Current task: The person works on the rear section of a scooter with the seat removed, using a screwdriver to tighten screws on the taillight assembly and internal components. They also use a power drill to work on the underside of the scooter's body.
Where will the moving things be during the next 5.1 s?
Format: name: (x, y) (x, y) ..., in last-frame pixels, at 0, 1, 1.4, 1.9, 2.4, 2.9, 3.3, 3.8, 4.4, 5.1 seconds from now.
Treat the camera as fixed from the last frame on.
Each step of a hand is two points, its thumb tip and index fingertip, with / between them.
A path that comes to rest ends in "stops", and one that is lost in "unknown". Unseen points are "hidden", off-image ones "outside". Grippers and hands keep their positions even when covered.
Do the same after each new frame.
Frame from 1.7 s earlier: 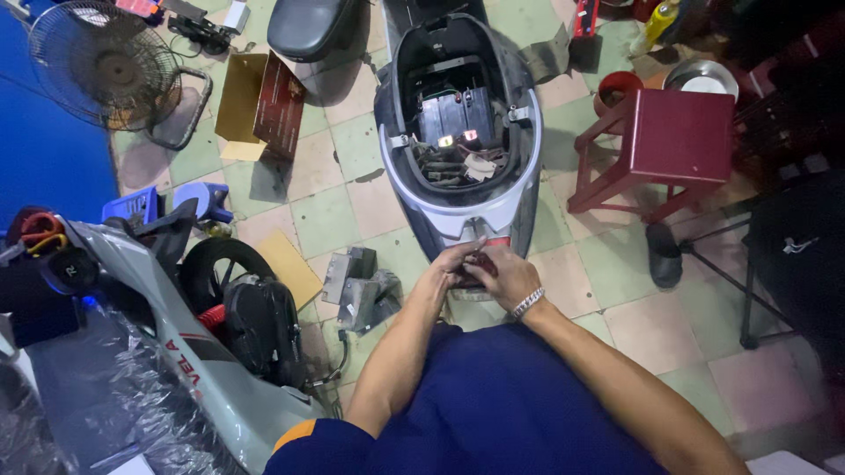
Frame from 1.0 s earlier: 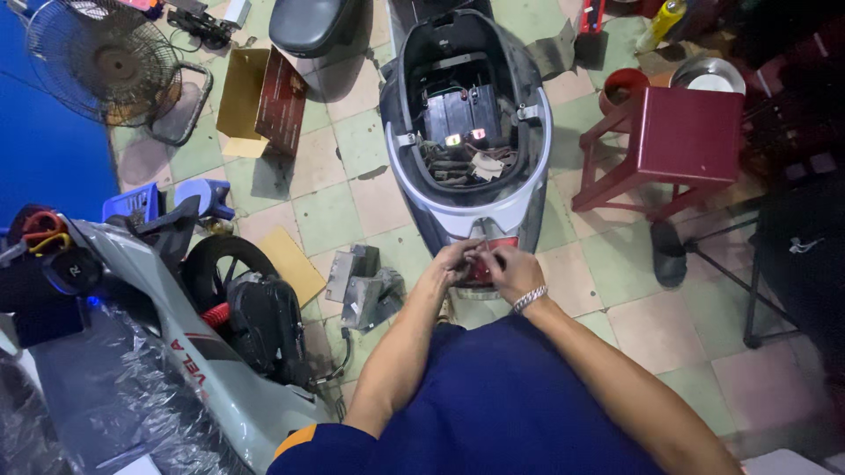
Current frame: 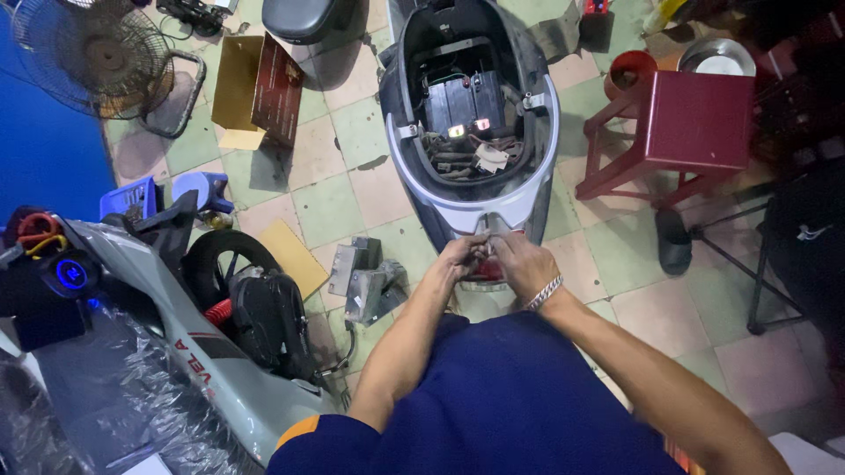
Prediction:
left hand: (487, 233)/(490, 238) (488, 228)/(498, 234) (498, 234)/(501, 245) (480, 240)/(490, 262) (487, 245)/(499, 259) (481, 266)/(469, 268) (511, 258)/(497, 263) (489, 274)/(498, 285) (501, 255)/(498, 257) (479, 241)/(488, 253)
right hand: (496, 258)/(497, 241) (508, 238)/(517, 254) (496, 250)/(508, 263) (485, 251)/(486, 267) (490, 245)/(499, 252) (486, 246)/(487, 255) (496, 246)/(488, 258) (488, 244)/(487, 254) (487, 237)/(493, 247) (483, 231)/(486, 248)

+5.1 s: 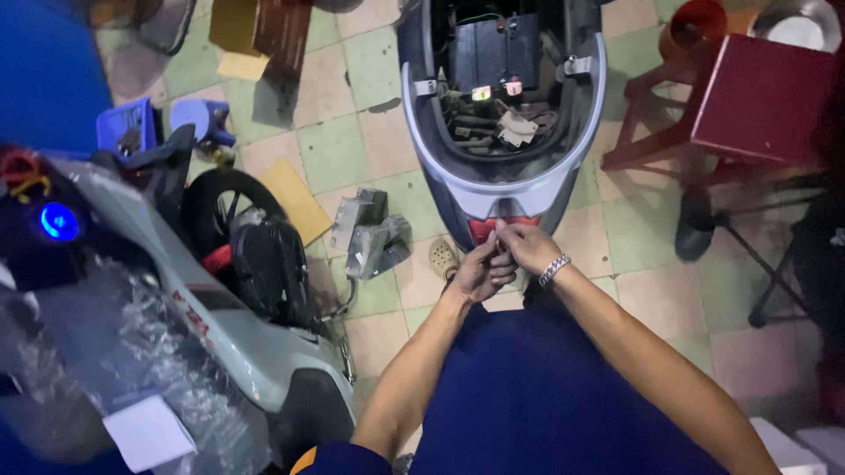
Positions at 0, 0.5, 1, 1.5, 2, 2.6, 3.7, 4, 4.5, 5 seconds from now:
small metal screwdriver-like wrench: (498, 232) (502, 228) (508, 232) (497, 225) (605, 136) (637, 14) outside outside outside (612, 1)
left hand: (493, 236)/(500, 251) (507, 243)/(507, 252) (507, 248)/(509, 254) (499, 239)/(499, 251) (617, 163)/(613, 157) (587, 125)/(583, 126) outside (604, 21)/(599, 12) (609, 24)/(604, 10) (601, 31)/(595, 16)
right hand: (498, 225)/(499, 240) (484, 244)/(490, 250) (494, 233)/(488, 225) (506, 242)/(500, 224) (600, 127)/(600, 116) (617, 9)/(616, 11) outside outside outside outside

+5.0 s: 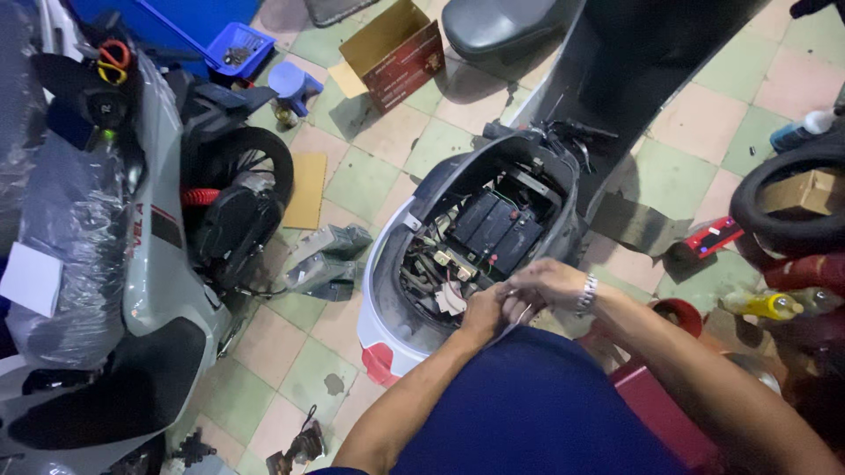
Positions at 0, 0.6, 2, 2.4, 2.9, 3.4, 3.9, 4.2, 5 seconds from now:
right hand: (508, 279)/(501, 295) (506, 266)/(500, 292) (508, 309)/(503, 293) (524, 286)/(503, 287) (521, 278)/(505, 288) (523, 278)/(506, 284) (519, 277)/(516, 294) (519, 295)/(501, 281) (507, 307)/(502, 293)

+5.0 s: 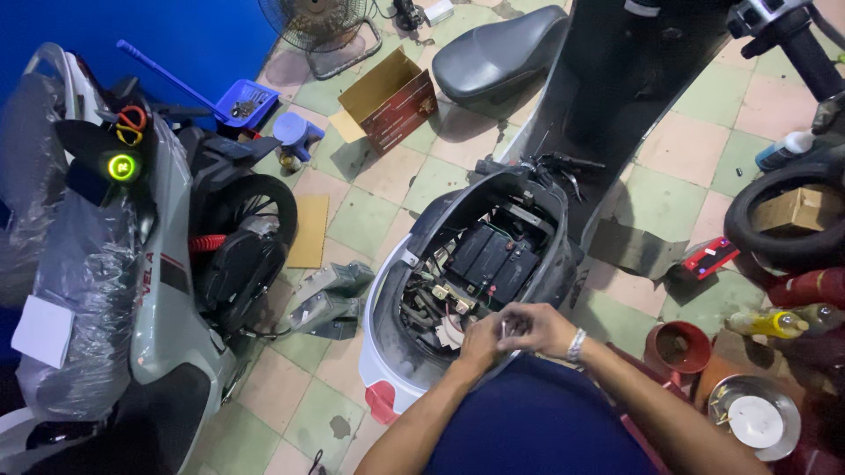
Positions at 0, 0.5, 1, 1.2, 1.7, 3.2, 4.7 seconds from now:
small metal screwdriver-like wrench: (510, 327) (507, 324) (504, 323) (506, 324) (503, 328) (503, 315) (487, 329)
left hand: (509, 333)/(508, 326) (507, 333)/(510, 322) (510, 338)/(517, 328) (512, 330)/(508, 320) (511, 336)/(513, 324) (512, 334)/(512, 326) (484, 322)/(489, 307)
right hand: (500, 336)/(496, 322) (503, 330)/(495, 321) (503, 324)/(487, 319) (491, 329)/(504, 324) (496, 335)/(489, 327) (500, 316)/(513, 320) (475, 324)/(476, 316)

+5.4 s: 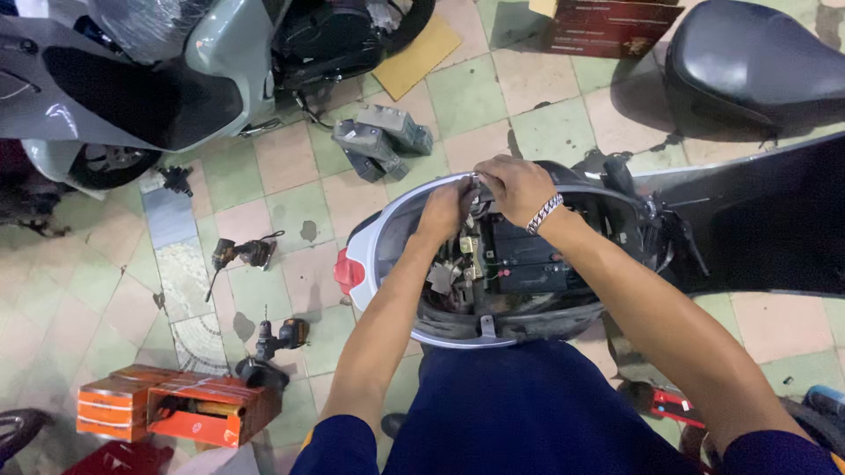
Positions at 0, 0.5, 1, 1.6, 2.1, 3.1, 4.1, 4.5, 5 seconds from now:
small metal screwdriver-like wrench: (477, 182) (476, 189) (466, 198) (472, 182) (470, 186) (469, 184) (465, 181) (476, 181) (478, 180)
right hand: (482, 175)/(479, 170) (493, 188)/(478, 176) (460, 201)/(461, 189) (470, 158)/(470, 181) (459, 194)/(467, 188) (449, 185)/(474, 182) (456, 162)/(473, 181) (470, 182)/(456, 173) (477, 160)/(465, 184)

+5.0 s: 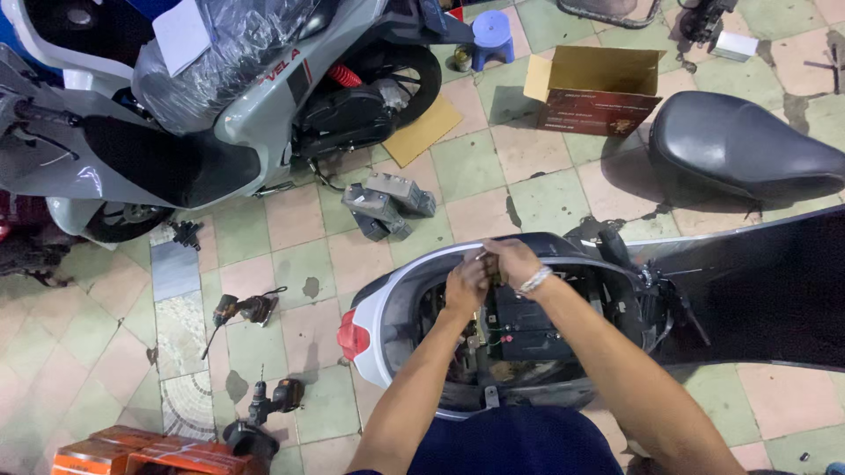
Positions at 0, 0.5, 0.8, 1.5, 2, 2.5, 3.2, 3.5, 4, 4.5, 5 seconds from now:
small metal screwdriver-like wrench: (482, 255) (473, 265) (472, 256) (471, 254) (480, 260) (468, 278) (459, 273) (470, 264) (474, 258) (492, 256) (487, 257)
left hand: (486, 274)/(484, 261) (483, 275)/(482, 263) (482, 274)/(479, 266) (483, 272)/(480, 264) (484, 278)/(485, 267) (478, 283)/(475, 278) (475, 286)/(475, 277) (467, 276)/(461, 256) (456, 266)/(461, 251) (476, 264)/(477, 259) (475, 266)/(476, 261)
right hand: (481, 239)/(470, 259) (464, 279)/(477, 267) (466, 241)/(477, 256) (456, 255)/(479, 257) (480, 263)/(460, 253) (465, 304)/(469, 273) (452, 281)/(459, 267) (455, 265)/(463, 257) (481, 261)/(476, 252) (499, 256)/(500, 252) (497, 257)/(497, 253)

